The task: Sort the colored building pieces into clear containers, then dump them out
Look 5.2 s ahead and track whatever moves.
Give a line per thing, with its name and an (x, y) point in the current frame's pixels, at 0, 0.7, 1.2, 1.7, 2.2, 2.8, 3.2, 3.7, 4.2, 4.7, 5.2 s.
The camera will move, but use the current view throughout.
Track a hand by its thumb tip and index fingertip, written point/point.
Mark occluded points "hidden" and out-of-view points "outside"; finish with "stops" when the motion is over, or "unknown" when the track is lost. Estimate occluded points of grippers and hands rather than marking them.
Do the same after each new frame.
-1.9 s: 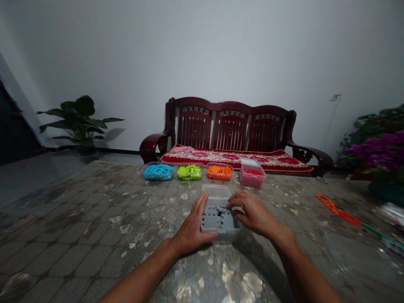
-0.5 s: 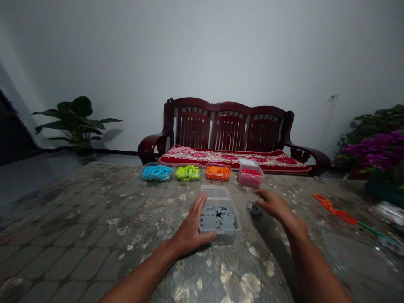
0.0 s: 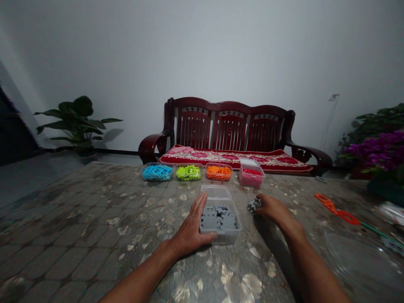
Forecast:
clear box of gray pieces: (220, 222) (218, 223) (220, 223) (220, 223) (219, 222) (219, 221) (218, 218) (215, 213) (217, 211) (250, 208) (274, 206)
gray building piece: (254, 204) (223, 208) hidden hidden hidden hidden hidden hidden hidden hidden hidden
gray building piece: hidden hidden (253, 208) (246, 197) (226, 206) hidden hidden hidden hidden hidden hidden
left hand: (211, 235)/(206, 195) (211, 236)/(204, 193) (211, 236)/(210, 199) (211, 237)/(211, 206) (211, 236)/(211, 204) (212, 234)/(205, 196) (212, 232)/(202, 194) (211, 225)/(199, 191) (214, 223)/(203, 192) (247, 219)/(236, 189) (256, 207)/(248, 194)
right hand: (258, 210)/(255, 201) (229, 203)/(223, 198) (257, 219)/(255, 207) (252, 207)/(246, 196) (235, 211)/(226, 205) (233, 200)/(231, 205) (234, 201)/(229, 205) (257, 192)/(257, 178) (250, 192)/(248, 187) (241, 284)/(235, 279) (256, 230)/(243, 220)

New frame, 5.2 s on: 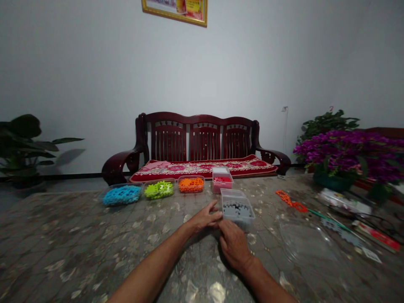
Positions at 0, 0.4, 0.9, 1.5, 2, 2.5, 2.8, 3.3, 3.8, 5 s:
clear box of gray pieces: (237, 210) (244, 208) (254, 201) stops
clear container of blue pieces: (122, 196) (122, 196) (122, 196) (122, 196) (121, 196) (132, 219) (168, 226) (183, 229) stops
clear plastic lid: hidden hidden hidden hidden hidden hidden (309, 243) (309, 243) (301, 241) (299, 247)
left hand: (222, 214)/(218, 202) (204, 229)/(204, 218) (195, 238)/(202, 231) (132, 212)/(138, 200) (126, 201)/(129, 201) (138, 226)/(141, 226) (176, 237)/(179, 238) (171, 222)/(174, 213) (177, 233)/(173, 213) (176, 235)/(175, 217)
right hand: (224, 237)/(212, 230) (232, 223)/(228, 208) (239, 217)/(240, 202) (236, 218)/(234, 213) (236, 219)/(234, 213) (236, 219)/(233, 213) (234, 222)/(230, 218) (272, 214)/(274, 206) (279, 227)/(276, 226) (285, 243)/(280, 244)

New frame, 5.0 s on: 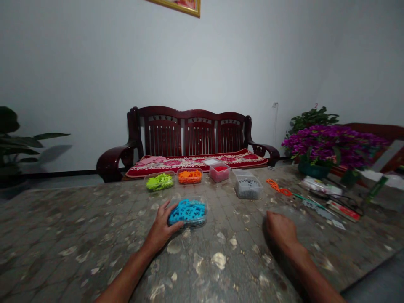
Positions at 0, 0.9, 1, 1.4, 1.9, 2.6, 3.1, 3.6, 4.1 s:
clear plastic lid: (284, 221) (253, 216) (252, 216) (234, 216) (191, 214) (183, 206) stops
left hand: (180, 220)/(177, 205) (178, 222)/(174, 211) (178, 222)/(174, 211) (172, 213)/(176, 216) (166, 210)/(168, 198) (170, 211)/(172, 208) (169, 211)/(171, 214) (170, 213)/(174, 199) (177, 210)/(179, 197)
right hand: (273, 220)/(269, 221) (232, 215)/(230, 204) (227, 221)/(225, 211) (228, 217)/(227, 220) (213, 225)/(207, 227) (201, 202)/(198, 196) (201, 208)/(195, 196) (196, 202)/(193, 194) (195, 205)/(195, 196)

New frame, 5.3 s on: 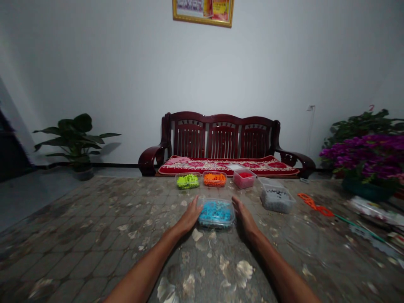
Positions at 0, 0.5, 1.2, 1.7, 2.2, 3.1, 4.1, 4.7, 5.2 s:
clear container of blue pieces: (216, 215) (224, 215) (216, 209) (236, 206) (249, 214) (296, 222) stops
clear container of green pieces: (187, 181) (187, 181) (187, 181) (187, 181) (187, 181) (187, 181) (188, 180) (193, 190) (207, 211)
clear plastic lid: (216, 210) (224, 210) (216, 204) (237, 203) (250, 211) (297, 219) stops
clear plastic lid: (304, 238) (304, 238) (254, 235) (223, 238) (217, 217) (220, 212) (227, 214) (227, 214) (237, 208)
left hand: (202, 204)/(200, 198) (212, 212)/(208, 209) (202, 206)/(199, 203) (224, 203)/(218, 200) (228, 244)/(228, 225) (214, 233)/(223, 228) (187, 187)/(192, 183) (193, 194)/(195, 194) (205, 215)/(207, 216)

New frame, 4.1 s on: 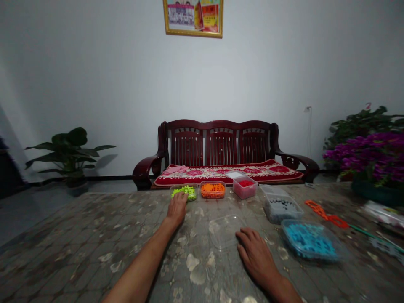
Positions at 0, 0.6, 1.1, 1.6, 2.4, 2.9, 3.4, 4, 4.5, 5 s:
clear container of green pieces: (184, 194) (189, 205) (205, 232) (207, 242) (207, 238) (206, 237) (205, 234) (205, 234) (205, 234) (208, 234)
clear plastic lid: (228, 231) (227, 232) (239, 225) (208, 229) stops
left hand: (183, 202)/(188, 196) (189, 209)/(191, 209) (202, 236)/(204, 236) (189, 231)/(192, 235) (202, 235)/(201, 215) (202, 234)/(200, 215) (198, 229)/(201, 213) (191, 220)/(196, 212) (190, 221)/(196, 211) (207, 224)/(205, 213)
right hand: (241, 246)/(235, 236) (244, 244)/(237, 240) (254, 235)/(250, 237) (228, 242)/(223, 245) (214, 227)/(212, 214) (212, 230)/(214, 215) (211, 226)/(212, 213) (215, 221)/(214, 210) stops

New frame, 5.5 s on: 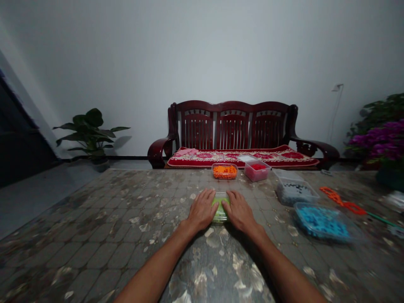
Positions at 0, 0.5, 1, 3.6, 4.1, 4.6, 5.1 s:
clear container of green pieces: (220, 209) (220, 209) (221, 209) (332, 215) stops
clear container of orange pieces: (224, 172) (224, 172) (224, 172) (224, 172) (226, 171) (223, 174) (224, 195)
clear plastic lid: (220, 203) (220, 203) (221, 204) (335, 211) stops
clear plastic lid: hidden hidden hidden outside outside outside (385, 302)
left hand: (217, 203)/(216, 193) (201, 196)/(203, 189) (209, 202)/(211, 193) (275, 197)/(269, 190) (218, 183)/(220, 173) (217, 179)/(219, 179) (212, 203)/(214, 205)
right hand: (225, 201)/(226, 193) (239, 196)/(235, 190) (236, 201)/(235, 193) (243, 214)/(243, 208) (282, 264)/(268, 250) (377, 287)/(370, 271) (348, 302)/(323, 279)

